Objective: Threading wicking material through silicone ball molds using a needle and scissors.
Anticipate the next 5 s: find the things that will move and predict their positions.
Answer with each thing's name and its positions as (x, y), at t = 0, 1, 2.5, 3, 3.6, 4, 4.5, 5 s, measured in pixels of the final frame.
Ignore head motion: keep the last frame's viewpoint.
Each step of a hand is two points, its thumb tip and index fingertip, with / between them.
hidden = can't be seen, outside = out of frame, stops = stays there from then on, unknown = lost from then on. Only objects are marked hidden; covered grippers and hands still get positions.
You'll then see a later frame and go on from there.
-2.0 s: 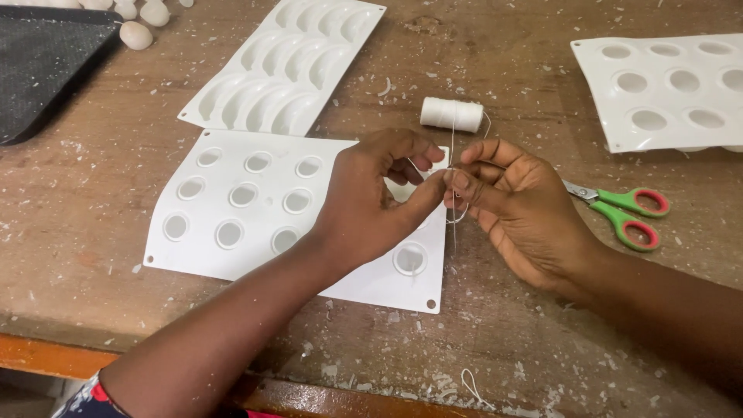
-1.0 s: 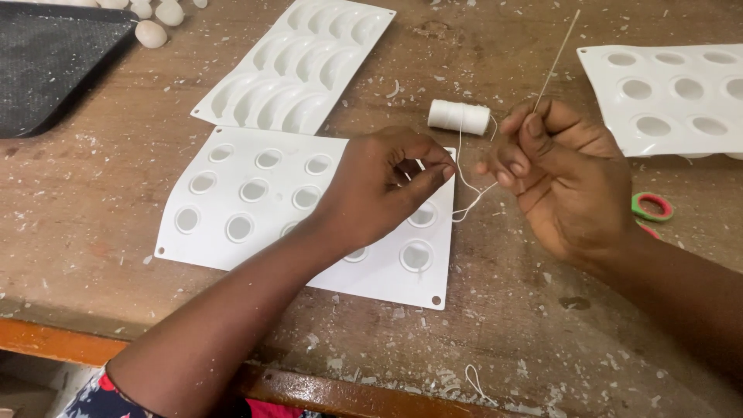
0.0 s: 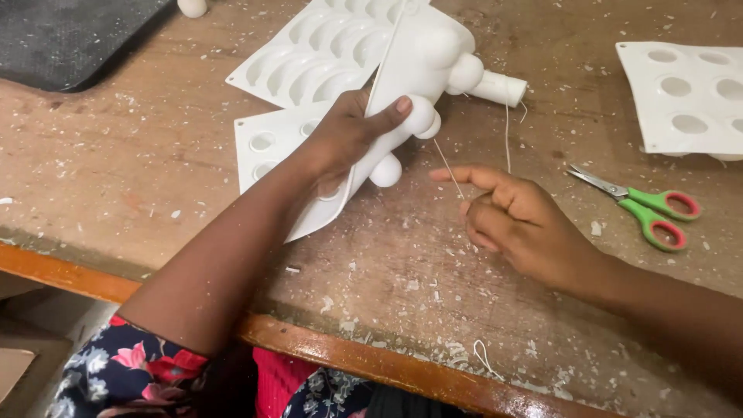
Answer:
white silicone ball mold: (366, 145) (376, 140) (385, 158) (388, 170) (389, 166) (391, 164) (389, 165) (388, 158)
long metal needle: (450, 172) (455, 166) (477, 182) (470, 179) (462, 177) (468, 174) (532, 129) (523, 205)
white wick thread: (507, 145) (509, 140) (514, 204) (477, 214) (472, 217) (469, 219) (465, 221) (476, 201)
left hand: (405, 104)/(408, 126) (415, 113)/(426, 122) (454, 178)/(453, 147) (451, 200)/(460, 167) (427, 211)/(452, 191) (425, 213)/(444, 200) (425, 209)/(441, 197) (440, 200)/(453, 176)
right hand: (470, 213)/(433, 183) (469, 193)/(440, 164) (473, 197)/(475, 185) (529, 144)/(521, 143) (470, 177)/(463, 169) (498, 148)/(493, 146) (540, 117)/(536, 116) (511, 279)/(525, 284)

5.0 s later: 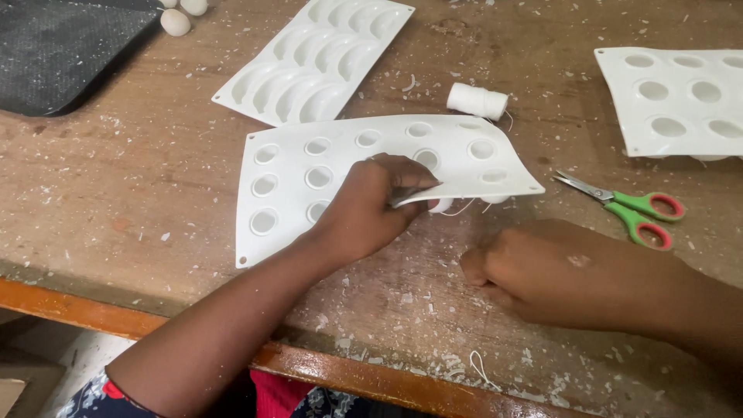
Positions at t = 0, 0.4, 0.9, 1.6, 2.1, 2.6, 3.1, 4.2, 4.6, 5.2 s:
long metal needle: (505, 213) (501, 293) stops
green and red scissors: (625, 207) (625, 207) (625, 207) (625, 207) (625, 207) (625, 197) (632, 204) (493, 274) (482, 264) (472, 250)
white wick thread: (460, 211) (455, 212) (461, 223) (469, 230) (470, 236) (467, 195) stops
white thread spool: (477, 101) (477, 101) (477, 101) (487, 99) (490, 99) (503, 93) stops
left hand: (424, 212)/(436, 187) (429, 209)/(438, 191) (426, 213)/(440, 185) (424, 216)/(441, 184) (427, 213)/(440, 185) (423, 225)/(442, 190) (431, 225)/(440, 194) (452, 208)/(439, 164) (452, 214)/(440, 158) (449, 218)/(442, 161)
right hand: (497, 287)/(511, 292) (467, 233)/(466, 217) (508, 245)/(527, 257) (519, 258)/(537, 265) (536, 268)/(543, 272) (639, 201)/(656, 194) (656, 229)/(678, 209) (520, 228)/(451, 318) (535, 215)/(476, 299) (525, 209)/(482, 284)

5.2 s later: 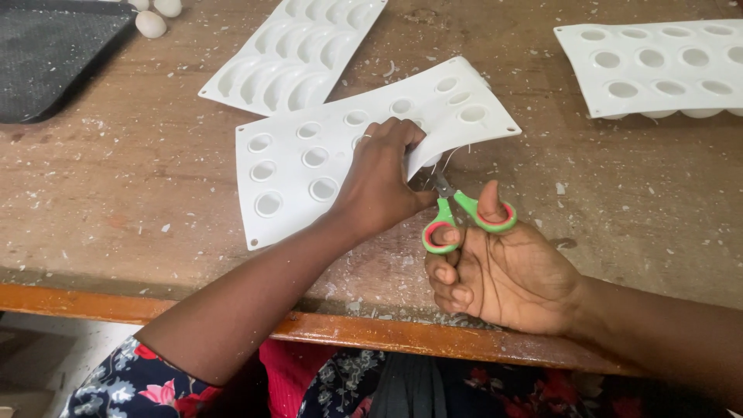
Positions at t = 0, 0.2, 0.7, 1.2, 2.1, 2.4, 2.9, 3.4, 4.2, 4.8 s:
white silicone ball mold: (362, 149) (363, 147) (363, 148) (362, 148) (365, 150) (363, 153) (358, 154) (362, 150) (352, 160) (352, 160)
long metal needle: (486, 245) (486, 245) (486, 245) (486, 245) (486, 245) (486, 245) (486, 245) (490, 244) (496, 241) (472, 219)
green and red scissors: (456, 206) (456, 203) (451, 206) (452, 206) (456, 232) (559, 195) (556, 183) (517, 159) stops
white wick thread: (447, 160) (447, 160) (447, 160) (447, 160) (447, 160) (447, 160) (447, 160) (461, 157) (506, 199) (502, 192)
left hand: (431, 199)/(420, 146) (432, 199)/(421, 146) (429, 202)/(421, 147) (428, 204)/(421, 148) (426, 211)/(423, 144) (432, 204)/(421, 155) (410, 185)/(417, 143) (414, 157)/(403, 136) (489, 261)/(489, 249) (480, 214)/(483, 216)
right hand: (497, 178)/(466, 246) (494, 177)/(465, 242) (487, 181)/(466, 244) (486, 185)/(470, 245) (484, 213)/(471, 274) (574, 236)/(604, 224) (563, 205)/(559, 202) (413, 208)/(410, 199) (507, 201)/(498, 203) (509, 192)/(499, 192)

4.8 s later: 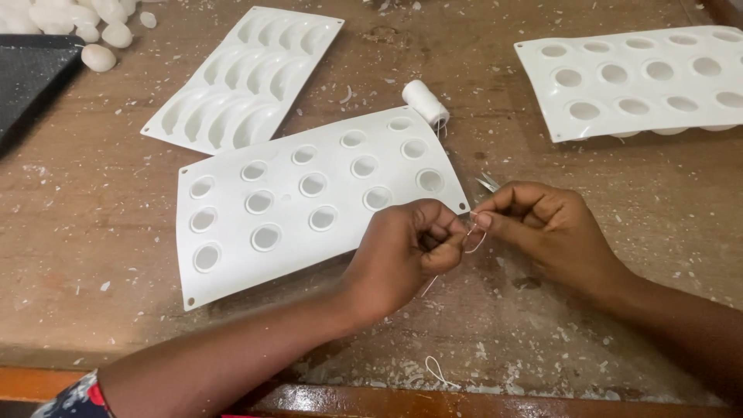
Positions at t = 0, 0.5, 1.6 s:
long metal needle: (441, 272) (462, 230) (469, 232)
left hand: (455, 252)/(459, 254) (451, 239)/(461, 229) (465, 237)/(468, 234)

